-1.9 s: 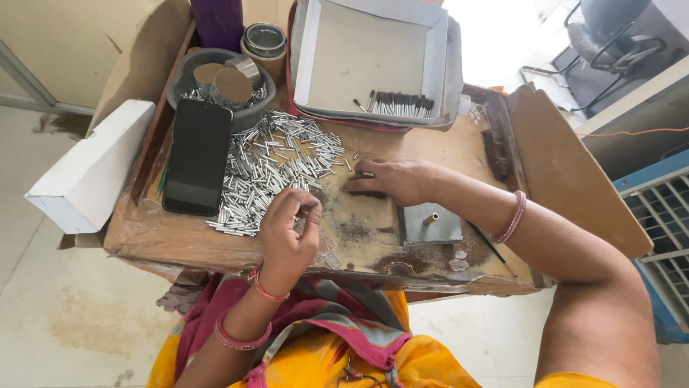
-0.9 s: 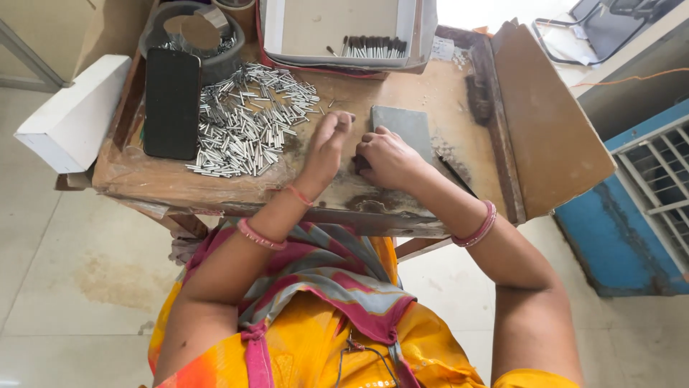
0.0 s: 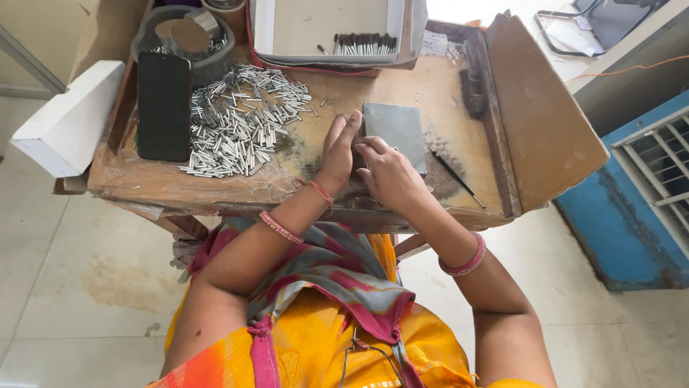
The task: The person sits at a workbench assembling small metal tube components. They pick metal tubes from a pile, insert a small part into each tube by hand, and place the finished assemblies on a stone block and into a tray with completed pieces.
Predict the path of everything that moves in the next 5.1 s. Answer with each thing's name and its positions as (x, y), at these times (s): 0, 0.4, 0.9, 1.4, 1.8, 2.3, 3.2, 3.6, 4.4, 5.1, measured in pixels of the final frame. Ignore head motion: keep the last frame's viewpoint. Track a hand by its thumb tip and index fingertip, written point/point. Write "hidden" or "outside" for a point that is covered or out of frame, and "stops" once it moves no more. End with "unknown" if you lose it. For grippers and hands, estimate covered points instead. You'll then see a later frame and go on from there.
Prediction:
left hand: (355, 119)/(361, 120) (349, 168)/(351, 154) (346, 127)/(346, 128) (354, 115)/(361, 112) (391, 182)/(358, 125) (363, 155)/(359, 128) (357, 135)/(356, 120) (350, 135)/(349, 123) (329, 149)/(323, 130) (334, 150)/(330, 133)
right hand: (362, 173)/(358, 148) (360, 168)/(356, 160) (359, 188)/(352, 176) (356, 184)/(350, 171) (434, 152)/(433, 146) (469, 53)/(465, 46) (452, 36)/(448, 35) (469, 43)/(474, 41) (367, 147)/(369, 142) (379, 169)/(366, 159)

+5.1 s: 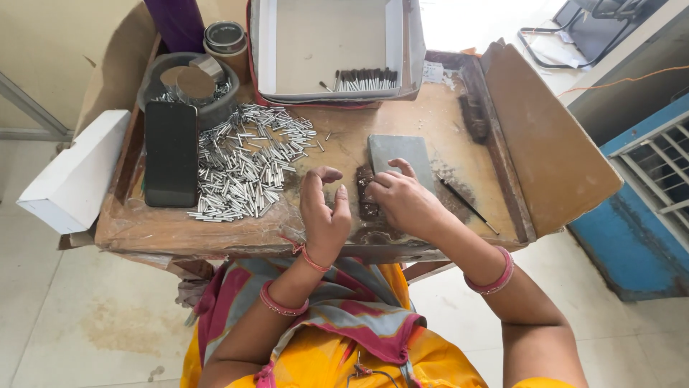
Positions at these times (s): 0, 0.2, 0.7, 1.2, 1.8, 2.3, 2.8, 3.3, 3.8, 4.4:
left hand: (341, 189)/(336, 173) (342, 190)/(337, 174) (341, 190)/(337, 175) (341, 190)/(338, 177) (402, 248)/(369, 195) (404, 201)/(363, 160) (412, 245)/(367, 181) (404, 215)/(364, 162) (344, 168)/(352, 162) (342, 173)/(350, 166)
right hand: (385, 203)/(371, 195) (380, 186)/(373, 181) (376, 167)/(366, 162) (368, 222)/(362, 209) (441, 239)/(441, 231) (445, 235)/(445, 229) (442, 233)/(443, 228) (441, 235)/(442, 230) (435, 230)/(436, 225) (384, 211)/(383, 207)

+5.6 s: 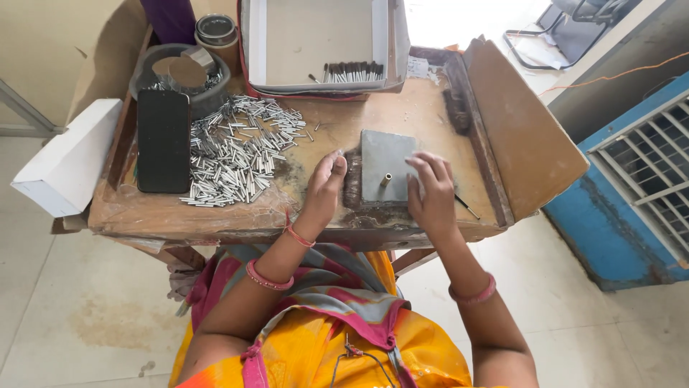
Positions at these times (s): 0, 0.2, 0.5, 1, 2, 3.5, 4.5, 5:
left hand: (342, 159)/(340, 150) (340, 168)/(341, 157) (337, 189)/(333, 174) (345, 199)/(343, 189) (338, 202)/(342, 186) (334, 211)/(345, 199) (347, 229)/(343, 228) (267, 182)/(268, 182)
right hand: (412, 175)/(409, 159) (394, 212)/(390, 203) (353, 200)/(351, 188) (364, 202)/(357, 187) (350, 199)/(351, 187) (356, 228)/(358, 219) (354, 230)/(360, 221) (357, 234)/(359, 225)

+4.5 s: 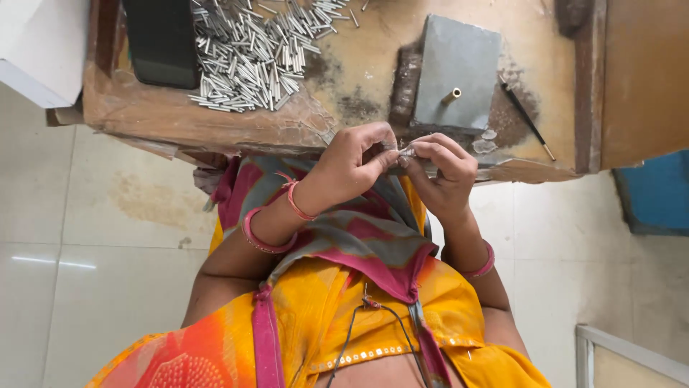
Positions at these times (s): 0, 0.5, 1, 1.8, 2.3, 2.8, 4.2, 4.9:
small silver metal tube: hidden hidden hidden (429, 142) (429, 147) (430, 151) (436, 161) (442, 168)
small tuft of bristles: (403, 153) (401, 158) (408, 151) (423, 143) (439, 150) (438, 154) hidden hidden
left hand: (394, 155)/(389, 154) (298, 76)/(299, 76) (347, 100)/(357, 87) (419, 155)/(421, 142) (418, 151)/(412, 142) (422, 156)/(411, 149) (425, 160)/(416, 154) (433, 166)/(422, 163)
right hand: (404, 158)/(415, 150) (405, 162)/(411, 152) (410, 153)/(417, 146) (430, 152)/(426, 138) (450, 155)/(450, 148) (447, 154)/(451, 141) (445, 168)/(461, 162) (446, 171)/(455, 164)

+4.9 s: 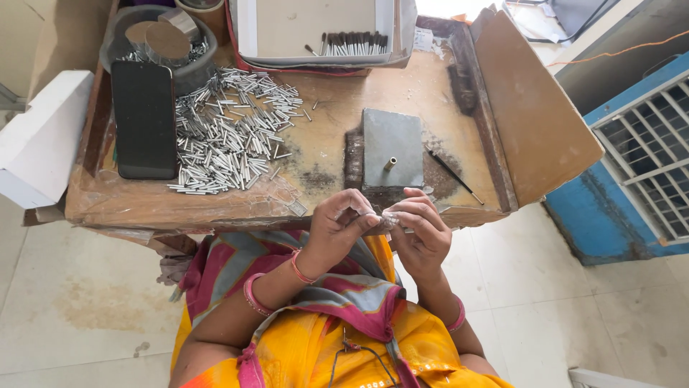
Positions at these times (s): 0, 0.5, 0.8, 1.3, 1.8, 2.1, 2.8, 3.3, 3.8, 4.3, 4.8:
thin black paintbrush: (454, 177) (454, 177) (441, 159) (454, 146) (477, 174) stops
small silver metal tube: (381, 219) (395, 188) (427, 164) stops
small tuft of bristles: hidden hidden hidden hidden hidden hidden (357, 171) (370, 191) (373, 198) (368, 199) (386, 197)
left hand: (377, 219)/(368, 218) (384, 188)/(377, 188) (356, 134)/(352, 113) (364, 129)/(355, 129) (347, 130)/(354, 127) (358, 153)/(356, 143) (345, 177)/(345, 168) (362, 196)/(367, 191) (366, 199)/(363, 200) (301, 165)/(305, 156) (371, 206)/(378, 192)
right hand: (386, 221)/(391, 215) (408, 191)/(406, 188) (450, 172)/(454, 158) (450, 164)/(453, 154) (391, 149)/(390, 135) (359, 179)/(360, 165) (364, 176)/(366, 167) (379, 196)/(371, 191) (378, 200)/(380, 194) (370, 201)/(372, 196) (391, 195)/(387, 195)

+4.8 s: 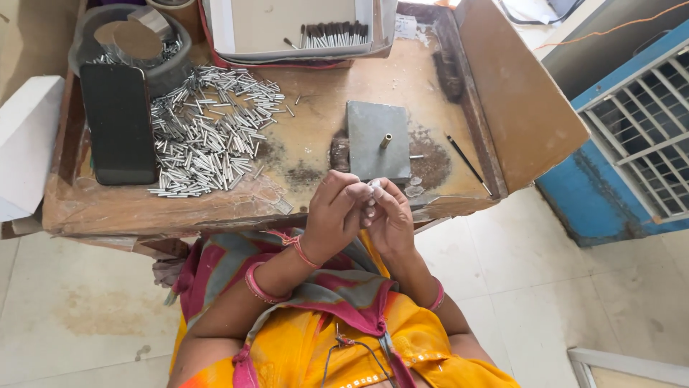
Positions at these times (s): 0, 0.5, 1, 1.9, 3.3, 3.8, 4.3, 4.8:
small silver metal tube: (371, 188) (376, 199) (376, 205) (377, 209) (374, 197) (424, 142) stops
small tuft of bristles: (375, 191) (379, 204) (384, 208) hidden hidden hidden hidden hidden
left hand: (358, 201)/(364, 187) (364, 211)/(372, 201) (372, 211)/(364, 206) (372, 213)/(362, 209) (368, 207)/(360, 197) (323, 200)/(327, 157) (324, 190)/(332, 171) (331, 180)/(333, 172)
right hand: (380, 189)/(376, 188) (381, 210)/(384, 200) (393, 207)/(391, 201) (392, 213)/(391, 204) (386, 195)/(386, 193) (406, 163)/(404, 160) (343, 186)/(341, 173) (359, 176)/(359, 170)

